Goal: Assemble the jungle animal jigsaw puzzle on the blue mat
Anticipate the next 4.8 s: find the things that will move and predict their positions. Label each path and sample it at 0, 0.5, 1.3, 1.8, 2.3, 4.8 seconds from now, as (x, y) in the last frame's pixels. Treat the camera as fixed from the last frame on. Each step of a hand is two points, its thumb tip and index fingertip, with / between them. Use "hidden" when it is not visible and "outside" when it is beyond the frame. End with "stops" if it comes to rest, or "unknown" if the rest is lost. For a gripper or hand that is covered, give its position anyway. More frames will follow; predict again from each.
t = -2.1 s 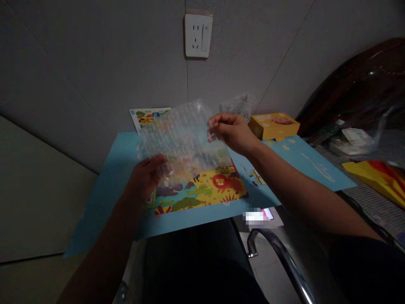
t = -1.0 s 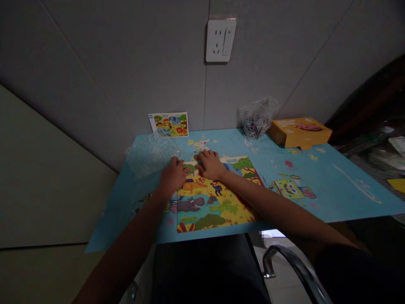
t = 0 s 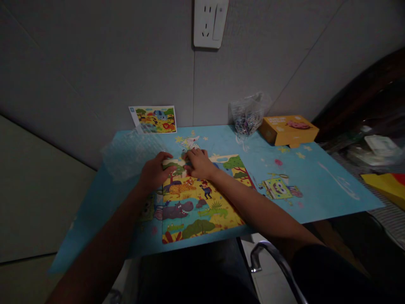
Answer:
stack of jigsaw pieces: (176, 167) (174, 167) (172, 165) (174, 162) (162, 162) (182, 156)
left hand: (174, 168)/(171, 160) (174, 169)/(172, 168) (170, 160)/(167, 161) (175, 161)/(172, 161) (165, 157)/(167, 154) (184, 154)/(177, 148)
right hand: (186, 167)/(185, 160) (184, 167)/(183, 158) (181, 164)/(185, 166) (181, 160)/(183, 160) (187, 189)/(188, 175) (191, 178)/(197, 176)

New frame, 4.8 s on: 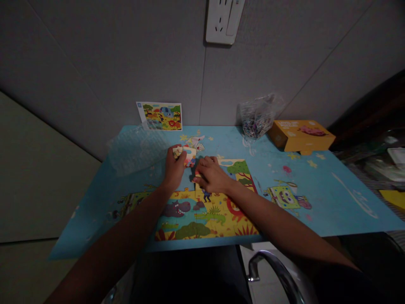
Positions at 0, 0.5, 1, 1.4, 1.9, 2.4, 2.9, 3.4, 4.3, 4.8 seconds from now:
stack of jigsaw pieces: (185, 155) (196, 162) (194, 161) (193, 160) (201, 165) (203, 164) (203, 163) (204, 168) stops
small bunch of green and blue jigsaw pieces: (239, 170) (239, 170) hidden hidden hidden hidden hidden (231, 165) (235, 157) (227, 174)
left hand: (187, 152)/(181, 147) (197, 158)/(196, 152) unknown
right hand: (193, 178)/(199, 177) (202, 165)/(206, 167) (213, 167)/(214, 160) (216, 162)/(216, 160) (214, 158)/(217, 158) (213, 175)/(212, 156) (208, 164)/(209, 146) (228, 169)/(226, 161) (231, 155)/(233, 157) (228, 182)/(224, 175)

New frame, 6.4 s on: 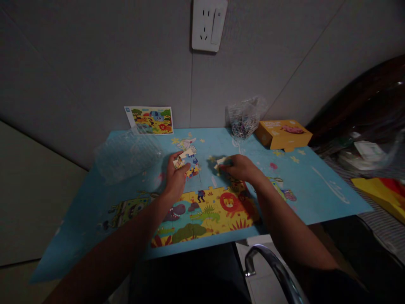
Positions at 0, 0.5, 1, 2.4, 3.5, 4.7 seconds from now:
clear bubble wrap bag: (127, 155) (127, 155) (127, 155) (164, 149) (184, 151) (177, 157)
stack of jigsaw pieces: (187, 162) (188, 164) hidden (199, 171) (189, 149) (170, 150)
small bunch of green and blue jigsaw pieces: (221, 165) (230, 173) (219, 158) hidden hidden hidden
right hand: (216, 167)/(221, 170) (228, 179)/(234, 176) (211, 159)/(213, 161) (192, 163)/(190, 163) (176, 153)/(176, 154) (181, 209)/(182, 195)

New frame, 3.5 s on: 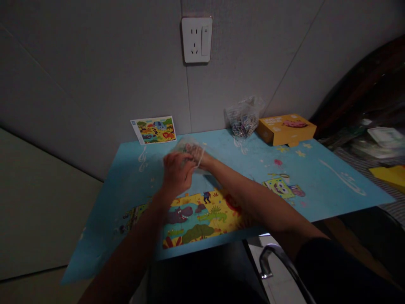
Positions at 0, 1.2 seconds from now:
stack of jigsaw pieces: (192, 154) (174, 156)
yellow-edged jigsaw section: (182, 206) (172, 204)
left hand: (193, 169)/(194, 169) (173, 212)/(166, 202)
right hand: (181, 158)/(180, 160) (189, 212)/(190, 198)

